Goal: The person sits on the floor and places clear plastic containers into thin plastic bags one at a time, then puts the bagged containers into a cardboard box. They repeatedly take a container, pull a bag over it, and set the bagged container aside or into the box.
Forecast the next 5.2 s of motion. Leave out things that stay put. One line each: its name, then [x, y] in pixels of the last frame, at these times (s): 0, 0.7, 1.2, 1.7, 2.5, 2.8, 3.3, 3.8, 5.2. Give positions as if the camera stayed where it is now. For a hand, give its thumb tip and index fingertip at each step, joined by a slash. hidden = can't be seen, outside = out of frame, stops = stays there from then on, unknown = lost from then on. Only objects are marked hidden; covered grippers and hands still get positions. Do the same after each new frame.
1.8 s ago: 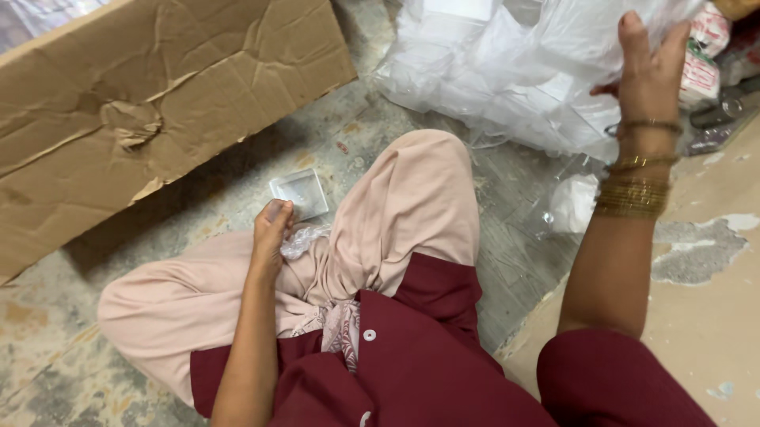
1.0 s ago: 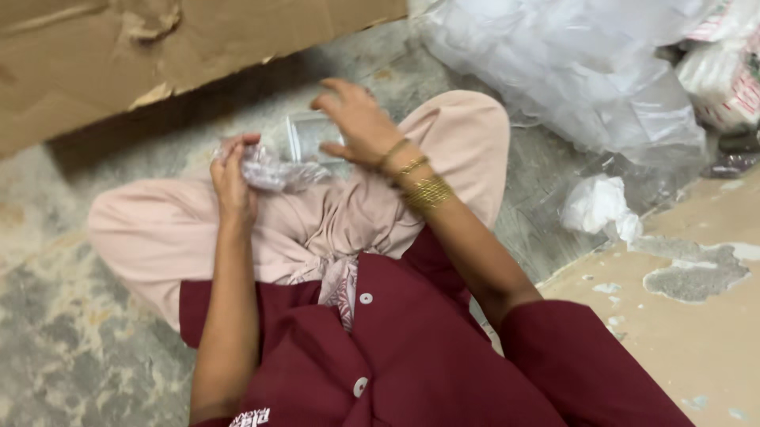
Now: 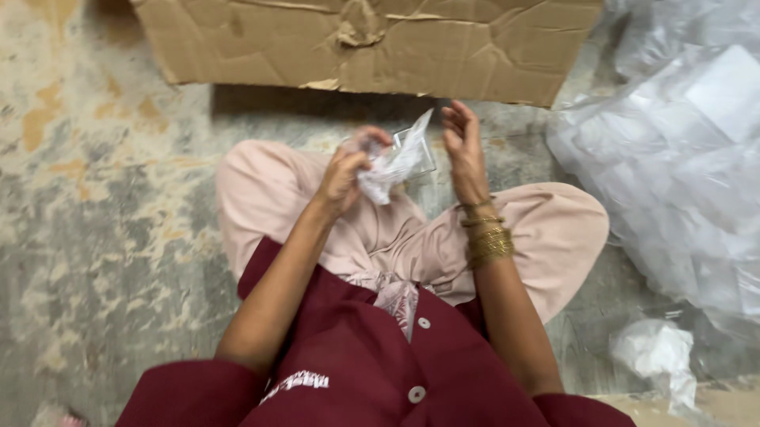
clear plastic container: [412, 154] [412, 154] [412, 154] [412, 154] [412, 154] [412, 154] [412, 154] [404, 153] [390, 150]
thin translucent plastic bag: [395, 160] [406, 180] [414, 186] [419, 193] [410, 160] [408, 162] [405, 172] [401, 161] [385, 164]
left hand: [368, 166]/[383, 142] [419, 159]/[408, 163] [416, 157]/[412, 167] [412, 158]/[416, 171] [399, 134]/[397, 128] [402, 129]/[407, 152] [398, 144]/[397, 149] [393, 131]/[400, 113] [380, 140]/[374, 145]
right hand: [446, 130]/[453, 101] [427, 161]/[427, 163] [436, 166]/[433, 173] [439, 171]/[438, 175] [443, 136]/[444, 107] [430, 129]/[428, 107] [441, 144]/[437, 117] [424, 131]/[418, 120] [418, 141]/[422, 136]

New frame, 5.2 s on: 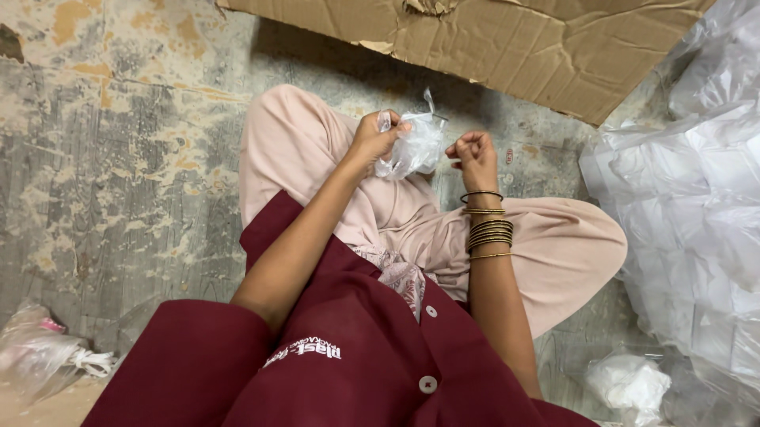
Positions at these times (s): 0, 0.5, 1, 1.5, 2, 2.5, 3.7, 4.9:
clear plastic container: [427, 133] [427, 133] [427, 133] [427, 133] [422, 137] [422, 147] [409, 120] outside
thin translucent plastic bag: [416, 145] [460, 167] [424, 172] [414, 164] [422, 145] [424, 151] [409, 121] outside
thin translucent plastic bag: [384, 122] [371, 173] [369, 176] hidden hidden hidden hidden [376, 152]
left hand: [417, 119]/[408, 123] [413, 144]/[413, 155] [409, 138]/[405, 152] [401, 135]/[400, 123] [415, 112]/[425, 100] [416, 114]/[423, 107] [418, 84]/[413, 86] [405, 125]/[399, 135]
right hand: [454, 130]/[459, 126] [488, 136]/[474, 133] [468, 160]/[456, 155] [443, 159]/[456, 121] [445, 124]/[438, 104] [445, 124]/[435, 109] [428, 115]/[423, 113] outside

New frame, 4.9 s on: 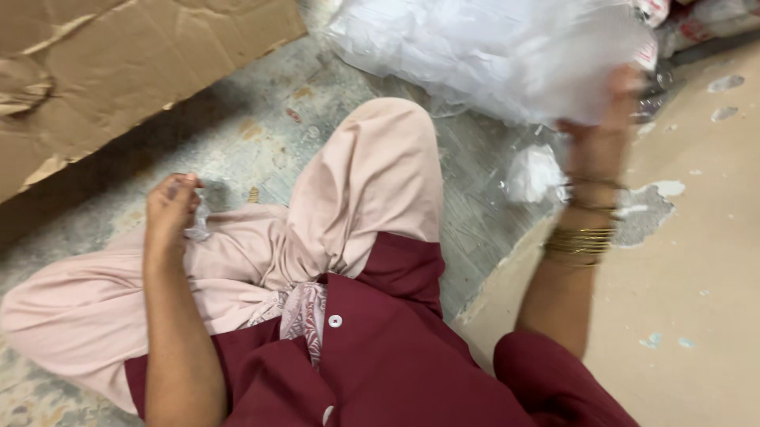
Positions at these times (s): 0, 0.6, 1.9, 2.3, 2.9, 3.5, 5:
clear plastic container: [588, 69] [542, 23] hidden hidden hidden hidden hidden
thin translucent plastic bag: [588, 69] [542, 23] hidden hidden hidden hidden hidden
clear plastic container: hidden hidden hidden hidden [233, 160] [210, 162] [210, 162]
thin translucent plastic bag: [196, 217] [196, 216] [179, 192] [170, 190] [171, 201] [226, 178] [245, 214]
left hand: [190, 174]/[197, 185] [197, 173]/[202, 181] [229, 154]/[224, 161] [207, 145]/[213, 137] [111, 179]/[147, 150] [204, 170]/[204, 171] [199, 189]/[219, 193]
right hand: [597, 92]/[601, 67] [595, 11]/outside unknown

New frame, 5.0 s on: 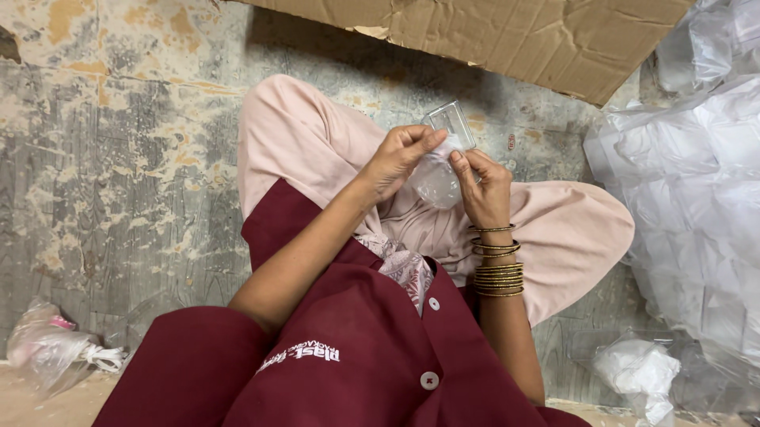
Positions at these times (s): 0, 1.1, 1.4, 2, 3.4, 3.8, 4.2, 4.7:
clear plastic container: [448, 127] [448, 127] [448, 127] [436, 109] [419, 142] [401, 103] [428, 108] [391, 146]
thin translucent plastic bag: [437, 176] [446, 181] [437, 144] [432, 121] [419, 140] [400, 103] [428, 111] [390, 146]
left hand: [437, 135]/[440, 148] [441, 159]/[438, 167] [431, 114]/[429, 108] [427, 94]/[425, 73] [415, 112]/[410, 109] [415, 73]/[421, 75] [414, 67]/[416, 68] [420, 114]/[428, 105]
right hand: [456, 154]/[459, 163] [481, 168]/[481, 154] [467, 133]/[464, 123] [463, 97]/[456, 75] [429, 115]/[436, 108] [427, 92]/[428, 95] [447, 87]/[452, 98] [425, 119]/[408, 119]

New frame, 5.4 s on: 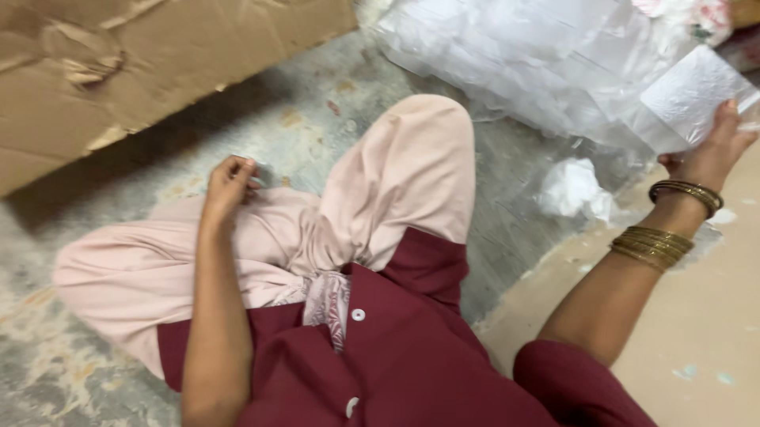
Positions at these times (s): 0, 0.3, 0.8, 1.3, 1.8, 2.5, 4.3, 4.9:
clear plastic container: [693, 97] [635, 71] [633, 87] [633, 87] [633, 87] hidden hidden hidden
thin translucent plastic bag: [691, 100] [635, 73] [632, 89] [632, 89] [632, 89] hidden hidden hidden
white wad of plastic bags: [574, 190] [574, 190] [574, 190] [574, 190] [555, 184] [424, 117] [138, 136] [229, 160]
clear plastic container: hidden hidden hidden hidden hidden hidden outside [284, 140]
left hand: [252, 156]/[255, 167] [254, 157]/[257, 166] [257, 155]/[261, 165] [253, 160]/[255, 168] [258, 163]/[258, 169] [312, 125]/[313, 105] [91, 85]/[121, 98] [227, 145]/[225, 147]
right hand: [737, 95]/[751, 108] [673, 55]/[666, 59] [569, 53]/outside [651, 129]/[655, 133] [539, 193]/[570, 178] [435, 128]/[448, 97] outside [170, 41]/[149, 29]

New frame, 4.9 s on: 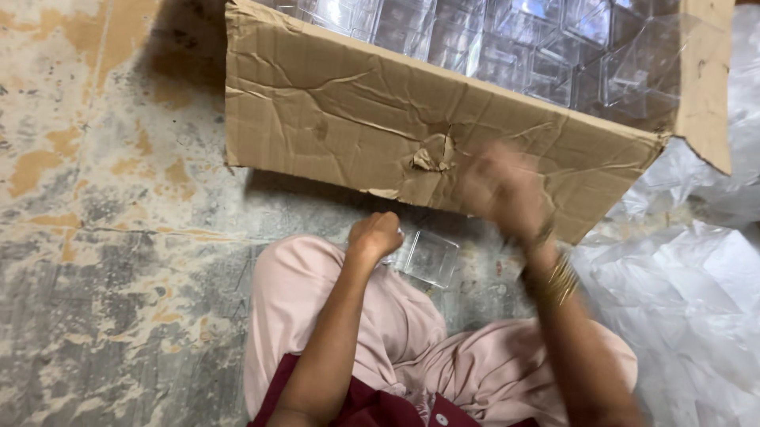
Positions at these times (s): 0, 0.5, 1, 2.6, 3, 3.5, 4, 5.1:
white wad of plastic bags: [391, 247] [399, 267] [396, 263] [409, 239] [412, 228] [379, 239] [403, 232] [461, 285]
clear plastic container: hidden hidden [523, 127] [448, 231] [448, 231] [448, 231] [448, 231] [495, 238]
clear plastic container: hidden hidden hidden [576, 124] [474, 272] [456, 285] stops
left hand: [399, 237]/[392, 234] [406, 264]/[409, 259] [400, 257]/[419, 244] [430, 222]/[411, 213] [416, 229]/[406, 208] [389, 219]/[381, 192] [410, 225]/[396, 205] [450, 245]/[477, 222]

